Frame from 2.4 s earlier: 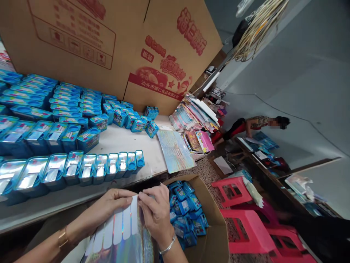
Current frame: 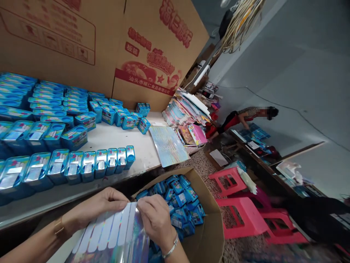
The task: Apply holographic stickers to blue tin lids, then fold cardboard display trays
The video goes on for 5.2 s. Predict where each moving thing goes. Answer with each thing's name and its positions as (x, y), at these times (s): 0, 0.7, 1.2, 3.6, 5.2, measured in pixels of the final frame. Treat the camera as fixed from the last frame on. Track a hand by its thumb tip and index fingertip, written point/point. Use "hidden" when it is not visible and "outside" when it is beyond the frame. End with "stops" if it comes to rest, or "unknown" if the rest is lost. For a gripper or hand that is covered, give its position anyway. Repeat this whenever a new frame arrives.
holographic sticker sheet: (109, 237) (128, 229) (134, 206) hidden outside
holographic sticker strip: (131, 222) (142, 181) (133, 160) hidden hidden
long row of blue tins: (59, 167) (59, 167) (59, 167) outside outside
left hand: (130, 204)/(128, 216) (138, 197)/(143, 191) (135, 163)/(138, 173) unknown
right hand: (144, 208)/(136, 206) (145, 171)/(145, 175) (133, 149)/(132, 150) outside (110, 161)/(135, 147)

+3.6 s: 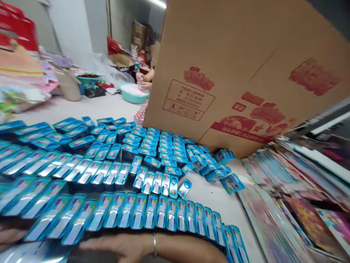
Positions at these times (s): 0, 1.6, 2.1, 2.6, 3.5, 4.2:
holographic sticker sheet: hidden outside (120, 202) (110, 160) stops
long row of blue tins: (131, 213) (152, 214) (238, 202) stops
right hand: outside/(83, 241) (224, 247)/(248, 232) outside (230, 188)/(236, 170) (221, 181)/(223, 157) (226, 189)/(222, 173)

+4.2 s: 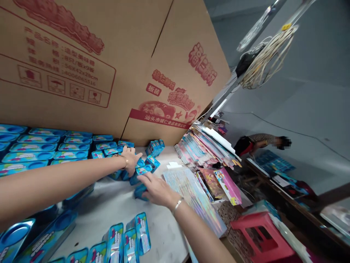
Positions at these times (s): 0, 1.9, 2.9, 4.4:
bunch of blue tins: (137, 174) outside outside outside
small bunch of blue tins: (152, 182) (152, 182) (152, 182) (140, 183)

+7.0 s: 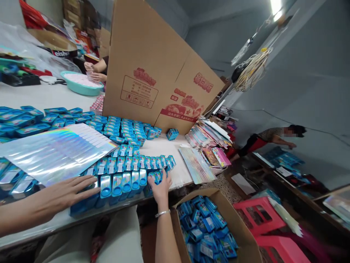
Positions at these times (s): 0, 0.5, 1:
right hand: (150, 178)/(164, 170) (159, 182)/(165, 176) (143, 144)/(138, 135)

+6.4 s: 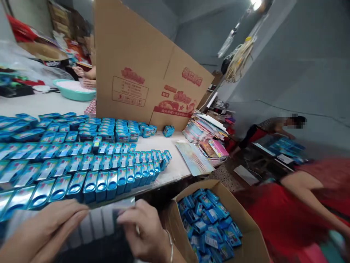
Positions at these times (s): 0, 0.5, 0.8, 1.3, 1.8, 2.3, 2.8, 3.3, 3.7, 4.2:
holographic sticker sheet: (90, 234) (98, 242) (97, 237) (87, 240) (53, 262) outside (50, 250) (61, 245) (37, 255) (34, 258)
holographic sticker strip: (108, 221) (110, 219) (106, 215) (97, 221) (66, 235) (62, 208) (74, 191) (75, 187) (68, 187) (68, 187)
holographic sticker strip: (97, 224) (100, 229) (97, 223) (86, 230) hidden hidden hidden hidden hidden (59, 236)
right hand: (128, 227)/(117, 226) (115, 202)/(112, 200) (112, 197)/(108, 198) (107, 202)/(101, 201) (80, 203)/(79, 212) (66, 189)/(67, 192) (77, 178)/(77, 180) (77, 179)/(76, 175) (82, 193)/(79, 189) (84, 223)/(78, 212)

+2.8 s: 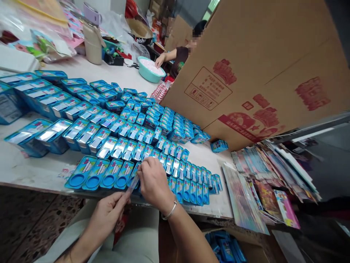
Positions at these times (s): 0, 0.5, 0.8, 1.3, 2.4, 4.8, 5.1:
holographic sticker sheet: (107, 247) (113, 237) outside outside outside hidden hidden
left hand: (133, 194)/(128, 207) (133, 189)/(127, 211) (120, 203)/(129, 220) (115, 192)/(122, 208) (51, 202)/(64, 200) unknown
right hand: (140, 172)/(139, 174) (138, 170)/(138, 166) (148, 207)/(146, 198) (147, 259)/(146, 241) (153, 251)/outside unknown

